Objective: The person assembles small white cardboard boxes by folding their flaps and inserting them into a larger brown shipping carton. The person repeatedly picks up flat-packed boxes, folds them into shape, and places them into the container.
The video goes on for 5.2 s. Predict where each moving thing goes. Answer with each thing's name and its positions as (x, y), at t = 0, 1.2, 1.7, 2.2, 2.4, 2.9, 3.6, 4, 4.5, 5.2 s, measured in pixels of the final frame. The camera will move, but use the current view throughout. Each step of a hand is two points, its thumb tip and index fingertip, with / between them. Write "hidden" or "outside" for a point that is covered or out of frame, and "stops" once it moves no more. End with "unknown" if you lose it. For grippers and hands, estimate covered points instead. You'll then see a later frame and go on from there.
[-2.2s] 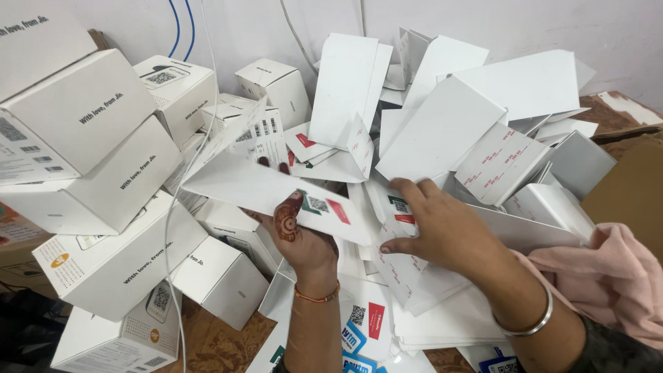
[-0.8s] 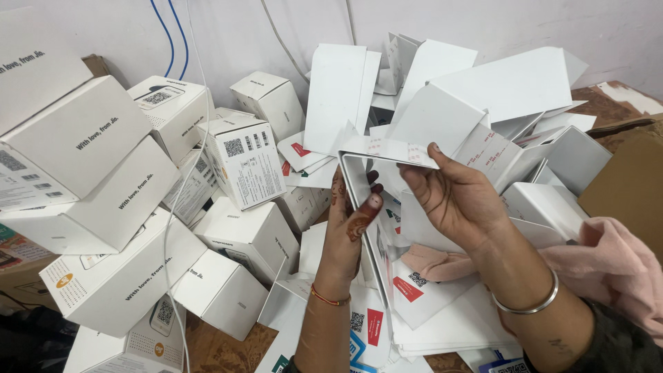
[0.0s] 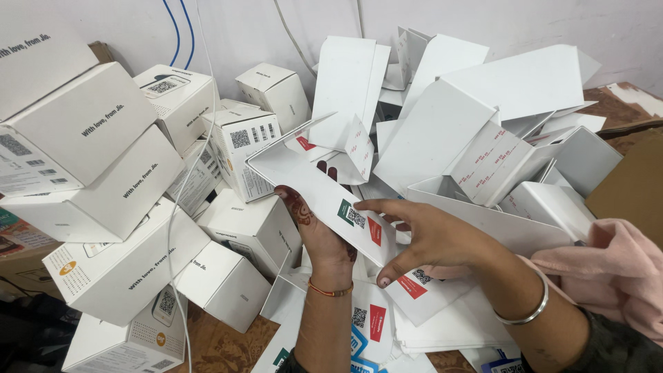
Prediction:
white L-shaped QR stand: (326, 202) (347, 196) (339, 191) (346, 181) (346, 181) (385, 192) outside outside outside outside
white L-shaped QR stand with taped base: (323, 199) (344, 196) (337, 191) (344, 181) (343, 180) (382, 191) (659, 141) outside outside outside
left hand: (283, 193)/(294, 164) (309, 189)/(279, 168) (275, 179)/(276, 178) (282, 183)/(280, 181) (281, 185)/(275, 179) (348, 184)/(336, 162) (611, 113)/(610, 109) outside outside outside
right hand: (383, 285)/(354, 207) (393, 252)/(375, 188) (391, 244)/(374, 181) (401, 232)/(386, 156) (407, 232)/(392, 154) (428, 266)/(430, 152) outside outside outside outside

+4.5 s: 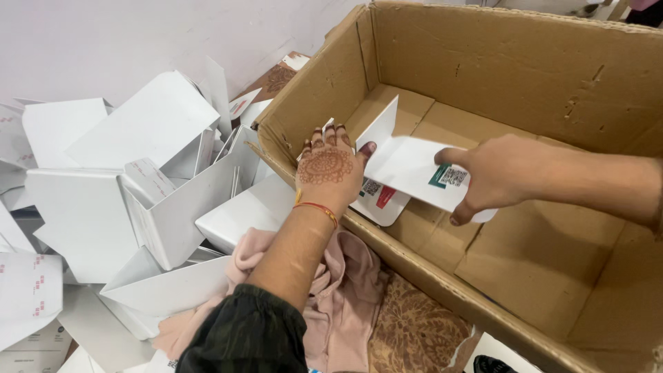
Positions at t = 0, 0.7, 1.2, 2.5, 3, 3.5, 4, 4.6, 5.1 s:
white L-shaped QR stand: (420, 171) (374, 183) hidden hidden hidden hidden hidden hidden hidden
white L-shaped QR stand with taped base: (417, 171) (374, 183) hidden hidden hidden hidden hidden hidden hidden
pink cloth: (331, 290) (331, 290) (331, 290) (331, 290) (331, 290) (250, 338) outside (225, 350) (225, 349)
left hand: (369, 141)/(334, 125) (343, 96)/(334, 100) (196, 153)/(200, 135) outside outside outside outside outside/(34, 371) outside
right hand: (463, 224)/(441, 160) (392, 208)/(369, 175) (252, 236)/(241, 193) (46, 340)/(10, 339) (92, 372)/(85, 326) outside outside outside (41, 352)/(35, 342)

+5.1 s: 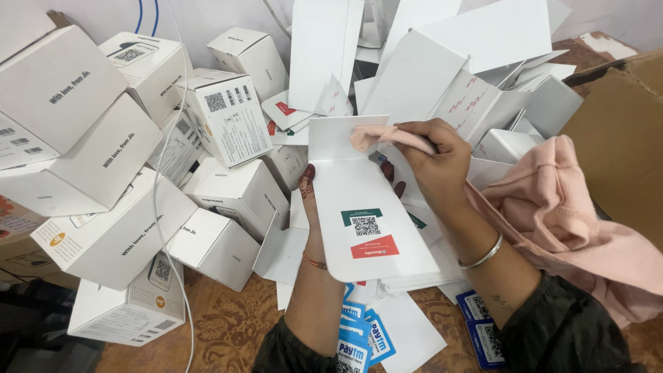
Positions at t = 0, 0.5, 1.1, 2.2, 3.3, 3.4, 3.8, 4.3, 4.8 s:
white L-shaped QR stand: (357, 202) (363, 213) (344, 214) (380, 149) (385, 195) (401, 194) (520, 169) outside outside
pink cloth: (549, 218) (555, 221) (547, 223) (560, 228) (556, 239) stops
left hand: (330, 176)/(361, 163) (309, 173)/(341, 157) (296, 173)/(336, 160) (337, 153)/(318, 129) (380, 227)/(373, 184) (389, 229)/(383, 201) (417, 198)/(405, 213) outside outside
right hand: (397, 140)/(400, 131) (398, 142)/(415, 153) (352, 199)/(340, 182) (460, 110)/(469, 82) (432, 165)/(420, 150) (432, 200)/(424, 166) (641, 206)/(570, 140) outside outside

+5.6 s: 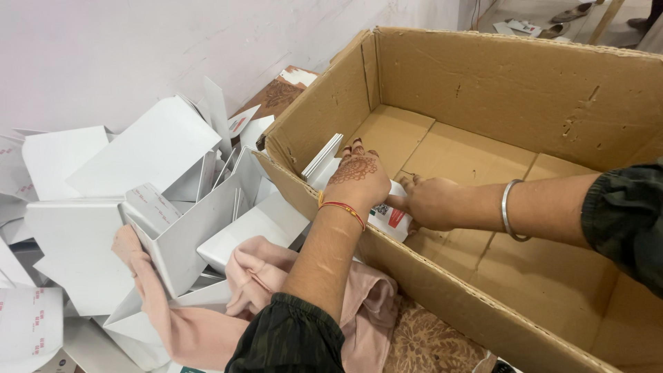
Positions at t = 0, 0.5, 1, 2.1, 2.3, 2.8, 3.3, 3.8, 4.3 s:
pink cloth: (285, 300) (285, 300) (285, 300) (285, 300) (285, 300) (285, 300) (285, 300) (295, 304) outside
left hand: (377, 175)/(368, 153) (361, 131)/(358, 101) (163, 259)/(140, 231) outside outside outside outside outside outside
right hand: (412, 234)/(381, 197) (392, 209)/(380, 178) (241, 256)/(247, 226) outside outside outside outside (147, 300)/(139, 277) outside

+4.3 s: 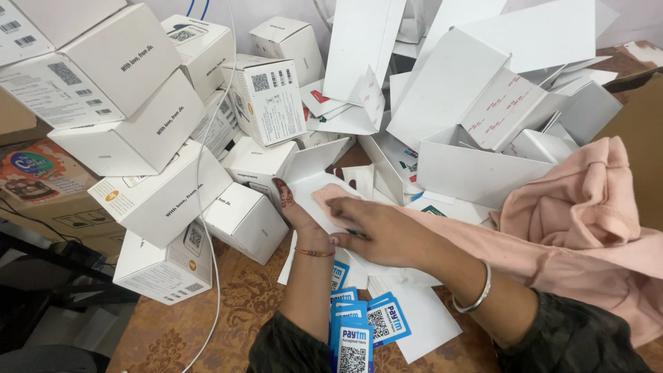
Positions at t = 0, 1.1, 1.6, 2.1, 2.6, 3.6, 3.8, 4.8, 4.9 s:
white L-shaped QR stand: (326, 197) (335, 210) (313, 200) (370, 226) (377, 224) (379, 176) (396, 161) (415, 214) (417, 210)
pink cloth: (575, 223) (579, 218) (583, 217) (598, 220) (592, 216) (586, 209) (585, 217) (607, 216) (604, 218)
left hand: (275, 178)/(313, 160) (270, 171)/(310, 151) (258, 172)/(297, 147) (336, 171)/(369, 162) (346, 165)/(363, 165) (341, 168)/(362, 149) (346, 169)/(372, 153) (374, 221)/(371, 215) (372, 220)/(366, 221)
right hand: (340, 238)/(332, 213) (367, 283)/(324, 204) (369, 270)/(355, 256) (391, 190)/(382, 173) (382, 208)/(363, 167) (444, 134)/(446, 123) (381, 210)/(368, 169) (430, 155)/(398, 120) (439, 146)/(416, 122)

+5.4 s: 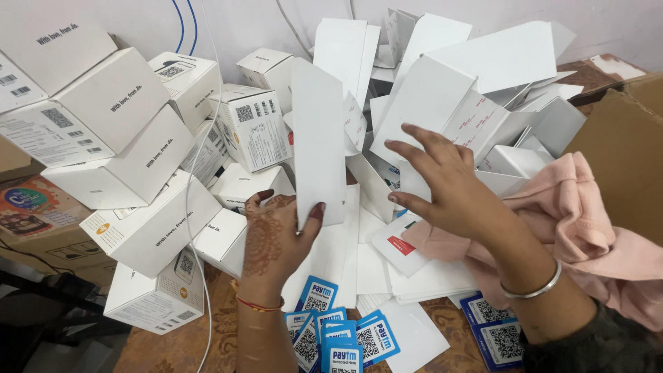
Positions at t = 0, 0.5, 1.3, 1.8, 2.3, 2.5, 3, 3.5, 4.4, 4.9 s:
white L-shaped QR stand: (318, 145) (415, 128) outside outside outside hidden hidden hidden hidden hidden
pile of blue Paytm QR cards: (337, 334) (337, 334) (337, 334) (337, 334) (337, 334) (337, 334) (337, 334) (308, 354) (350, 319) (350, 319)
plain off-white card: (366, 187) (366, 187) (366, 187) (366, 187) (366, 187) (366, 187) (366, 187) (366, 187) (367, 185) (381, 184)
left hand: (321, 208)/(313, 210) (359, 167)/(370, 137) outside outside outside outside (366, 185)/(370, 185) (290, 229)/(296, 226) (345, 244)/(309, 223) (347, 234)/(333, 224)
right hand: (392, 201)/(388, 149) (472, 149)/(476, 109) outside outside outside outside (457, 250)/(451, 214) (329, 361)/(290, 294) (368, 206)/(375, 181) (400, 174)/(398, 169)

